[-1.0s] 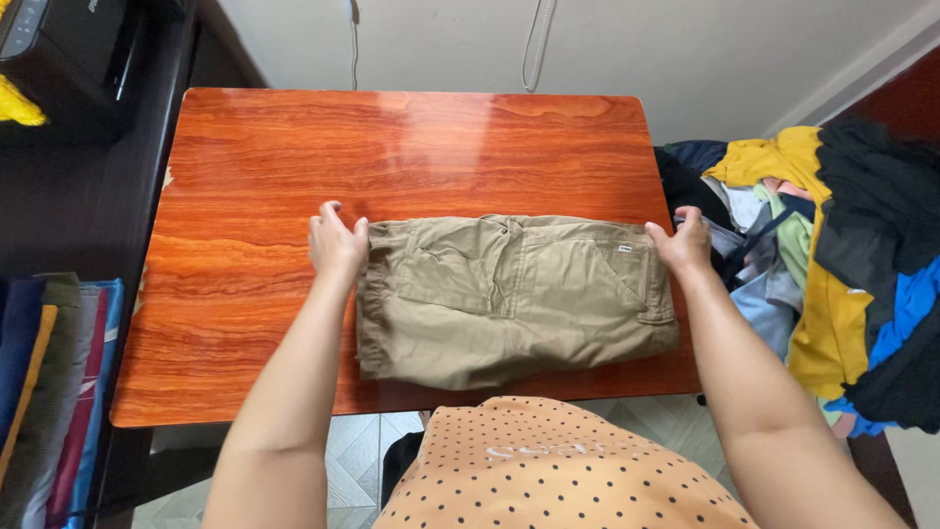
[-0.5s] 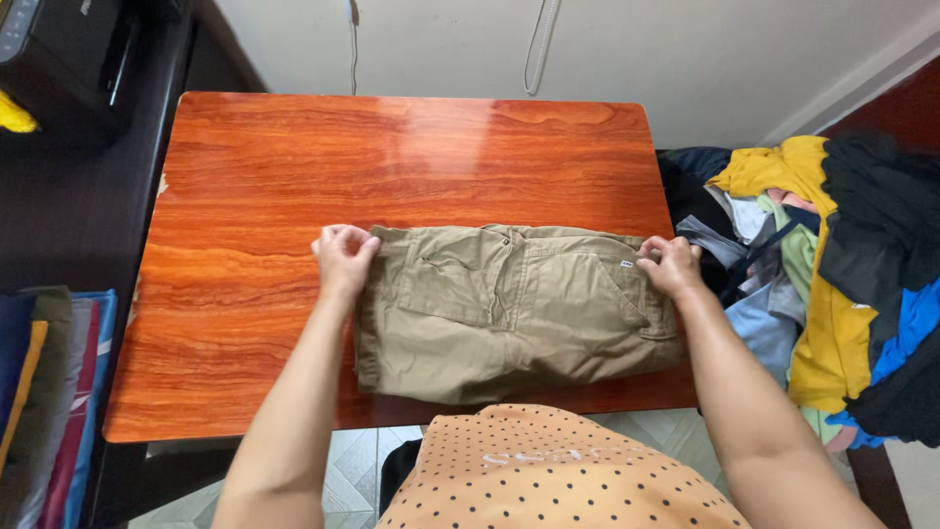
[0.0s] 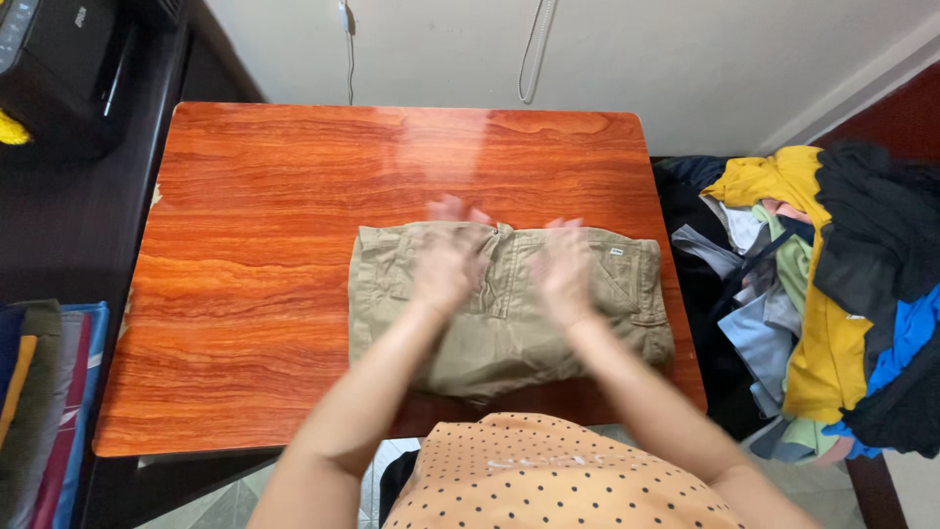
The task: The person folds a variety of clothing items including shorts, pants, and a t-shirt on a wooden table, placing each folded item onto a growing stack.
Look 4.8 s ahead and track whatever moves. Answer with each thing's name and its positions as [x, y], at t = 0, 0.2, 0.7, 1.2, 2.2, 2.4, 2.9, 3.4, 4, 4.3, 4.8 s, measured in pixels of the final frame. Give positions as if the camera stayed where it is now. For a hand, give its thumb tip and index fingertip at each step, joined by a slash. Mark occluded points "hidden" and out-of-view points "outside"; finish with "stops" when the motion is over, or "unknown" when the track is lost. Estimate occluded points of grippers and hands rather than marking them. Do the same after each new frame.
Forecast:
khaki cargo shorts: [508, 309] [508, 309] [515, 304] [525, 305] [502, 210] [502, 270] [506, 294] [523, 291] [502, 296] stops
left hand: [477, 259]/[471, 217] [495, 300]/[482, 254] [527, 229]/[522, 201] [520, 233]/[507, 226] [429, 290]/[449, 281] [451, 367]/[461, 353] [454, 391]/[462, 343] [451, 283]/[460, 284] [465, 278]/[457, 238] [479, 284]/[463, 250] [450, 283]/[410, 295]
right hand: [529, 263]/[557, 228] [519, 318]/[541, 273] [629, 359]/[626, 368] [621, 286]/[616, 274] [588, 266]/[583, 260] [573, 342]/[570, 325] [592, 380]/[566, 335] [580, 254]/[564, 259] [525, 251]/[553, 217] [498, 298]/[519, 252] [545, 279]/[576, 280]

